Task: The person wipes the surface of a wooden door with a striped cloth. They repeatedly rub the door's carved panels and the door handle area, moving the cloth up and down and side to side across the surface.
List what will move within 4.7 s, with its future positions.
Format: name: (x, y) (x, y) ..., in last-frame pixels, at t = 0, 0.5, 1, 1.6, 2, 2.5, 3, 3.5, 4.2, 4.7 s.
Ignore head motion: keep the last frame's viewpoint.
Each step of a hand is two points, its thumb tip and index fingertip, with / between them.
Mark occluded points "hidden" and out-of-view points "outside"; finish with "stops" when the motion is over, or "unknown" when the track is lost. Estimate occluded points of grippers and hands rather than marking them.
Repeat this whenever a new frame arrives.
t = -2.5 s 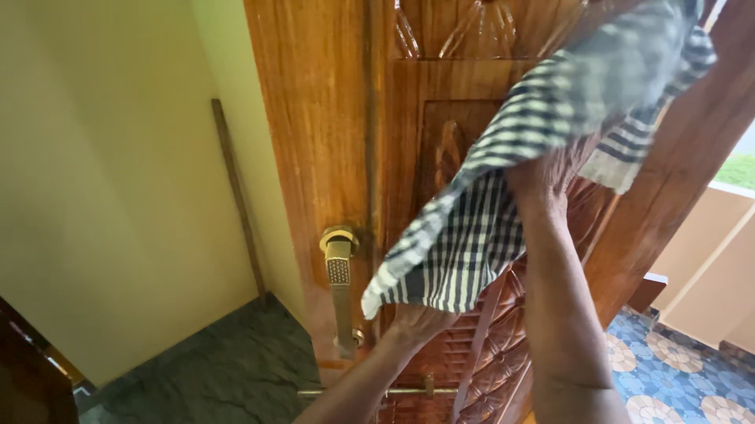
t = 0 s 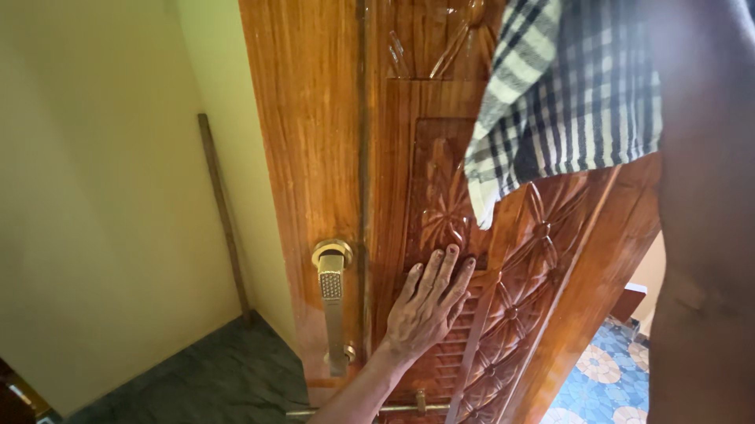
black and white striped cloth: hidden hidden hidden (610, 198) (628, 182) (564, 158) (612, 228) (643, 225) (579, 238) (631, 206)
left hand: (464, 294)/(469, 260) (465, 295)/(472, 262) (464, 298)/(471, 266) (462, 298)/(470, 265) (461, 300)/(467, 266) (462, 297)/(469, 266) (503, 243)/(515, 213) (533, 171)/(542, 121) (536, 166)/(545, 120) (529, 169)/(539, 125)

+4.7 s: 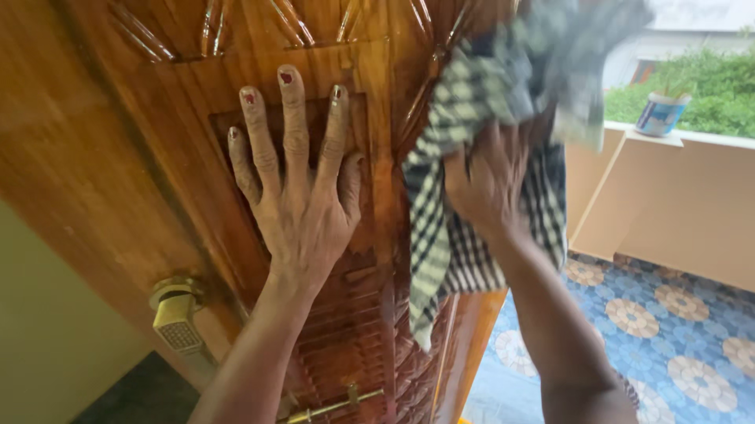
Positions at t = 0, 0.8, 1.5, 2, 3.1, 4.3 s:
black and white striped cloth: (495, 159) (447, 144) (472, 177) (516, 165) (341, 223) (343, 255)
left hand: (356, 149)/(342, 93) (412, 187)/(419, 141) (433, 176)/(440, 124) (491, 164)/(503, 121) (278, 231)/(263, 182) (299, 259)/(278, 222)
right hand: (455, 143)/(468, 113) (366, 145)/(385, 73) (453, 169)/(464, 113) (503, 162)/(519, 109) (286, 217)/(275, 172) (317, 252)/(308, 223)

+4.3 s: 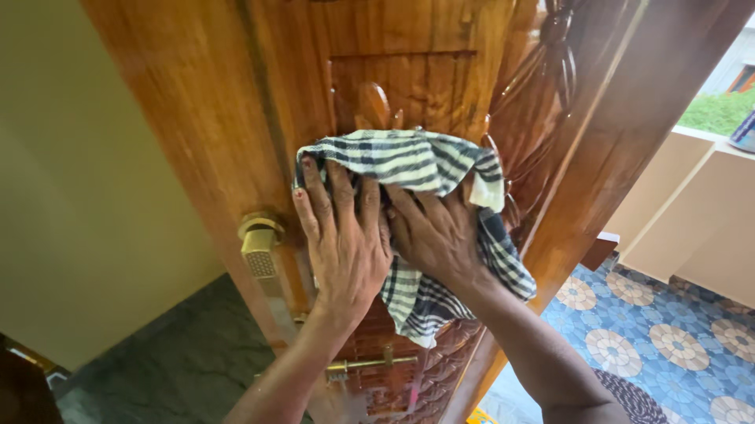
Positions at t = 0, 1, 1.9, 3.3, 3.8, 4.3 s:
black and white striped cloth: (419, 218) (574, 248) (463, 250) (316, 64) hidden hidden
left hand: (378, 215)/(364, 177) (565, 244)/(585, 209) (419, 237)/(408, 200) (360, 288)/(348, 248) (350, 286)/(338, 247) (347, 289)/(335, 251)
right hand: (394, 211)/(390, 183) (561, 237)/(585, 206) (425, 234)/(419, 200) outside unknown

